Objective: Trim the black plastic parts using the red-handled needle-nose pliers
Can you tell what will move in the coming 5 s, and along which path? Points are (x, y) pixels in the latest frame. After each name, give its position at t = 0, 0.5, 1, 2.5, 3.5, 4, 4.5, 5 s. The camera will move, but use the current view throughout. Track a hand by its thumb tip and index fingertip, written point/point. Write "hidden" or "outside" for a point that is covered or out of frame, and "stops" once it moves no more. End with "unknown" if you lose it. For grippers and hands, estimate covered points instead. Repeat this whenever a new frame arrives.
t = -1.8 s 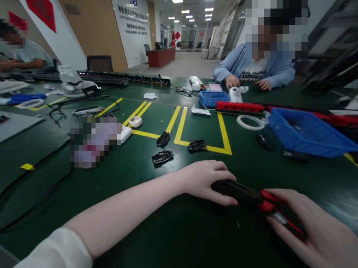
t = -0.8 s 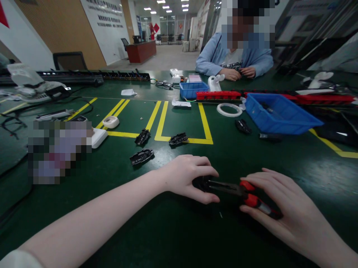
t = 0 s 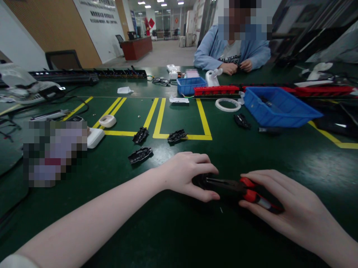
red-handled needle-nose pliers: (245, 191) (241, 192) (243, 191) (251, 189) (253, 188) (252, 189) (250, 188) (240, 185)
left hand: (219, 199)/(217, 176) (218, 199)/(216, 176) (220, 198)/(217, 170) (220, 194)/(215, 176) (219, 191)/(213, 176) (221, 191)/(214, 178) (219, 191)/(213, 178) (217, 190)/(213, 175)
right hand: (245, 201)/(241, 180) (241, 202)/(238, 183) (242, 200)/(240, 181) (262, 197)/(250, 181) (262, 196)/(250, 181) (261, 197)/(249, 182) (259, 197)/(248, 183) (238, 193)/(240, 177)

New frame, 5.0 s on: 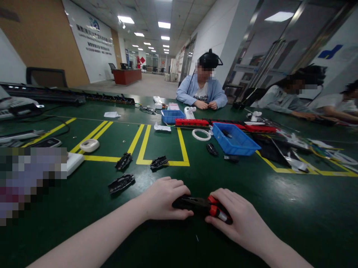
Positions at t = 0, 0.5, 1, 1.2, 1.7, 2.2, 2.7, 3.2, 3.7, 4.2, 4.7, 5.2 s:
red-handled needle-nose pliers: (209, 207) (201, 187) (203, 189) (205, 190) (286, 181) outside outside (252, 259) (278, 218) (211, 207) (213, 198) (211, 198)
black plastic part: (182, 203) (179, 194) (178, 194) (178, 195) (180, 197) (180, 196) (180, 197) (180, 196) (180, 196) (180, 194) (180, 195) (179, 198)
left hand: (191, 214)/(188, 199) (188, 201)/(185, 187) (188, 201)/(186, 188) (188, 202)/(187, 189) (187, 202)/(188, 189) (187, 203)/(188, 190) (189, 205)/(187, 190) (189, 207)/(188, 191) (187, 204)/(189, 190) (187, 202)/(189, 188) (187, 202)/(190, 188) (189, 206)/(189, 193)
right hand: (208, 215)/(208, 200) (202, 194)/(199, 181) (204, 195)/(201, 182) (206, 197)/(202, 183) (281, 192)/(277, 172) outside outside/(283, 256) outside/(249, 240) (270, 223)/(278, 210) (217, 205)/(208, 196) (216, 199)/(211, 187) (210, 202)/(209, 187)

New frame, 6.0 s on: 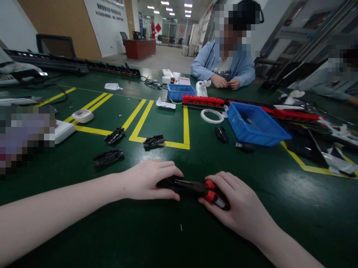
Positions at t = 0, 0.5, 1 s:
right hand: (203, 197)/(205, 181) (200, 204)/(205, 186) (200, 203)/(205, 187)

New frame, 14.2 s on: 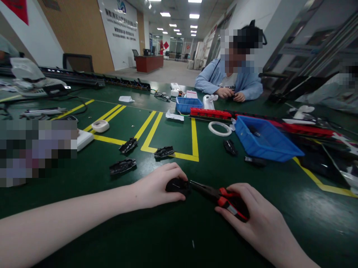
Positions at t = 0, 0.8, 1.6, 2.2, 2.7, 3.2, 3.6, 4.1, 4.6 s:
red-handled needle-nose pliers: (220, 197) (217, 199) (218, 203) (218, 202) (219, 201) (217, 204) (216, 207) stops
black plastic part: (178, 186) (176, 187) (176, 188) (176, 188) (176, 187) (176, 190) (176, 193) (176, 198) (178, 196)
left hand: (185, 198)/(188, 182) (185, 196)/(188, 187) (184, 201)/(188, 190) (184, 200)/(189, 190) (180, 192)/(191, 188) (183, 202)/(189, 193) (184, 209)/(189, 196) (183, 211)/(185, 200) (184, 216)/(197, 186)
right hand: (221, 205)/(227, 193) (225, 206)/(221, 188) (220, 210)/(219, 193) (220, 209)/(219, 191) (221, 208)/(221, 188) (221, 210)/(218, 191) (220, 213)/(217, 192) stops

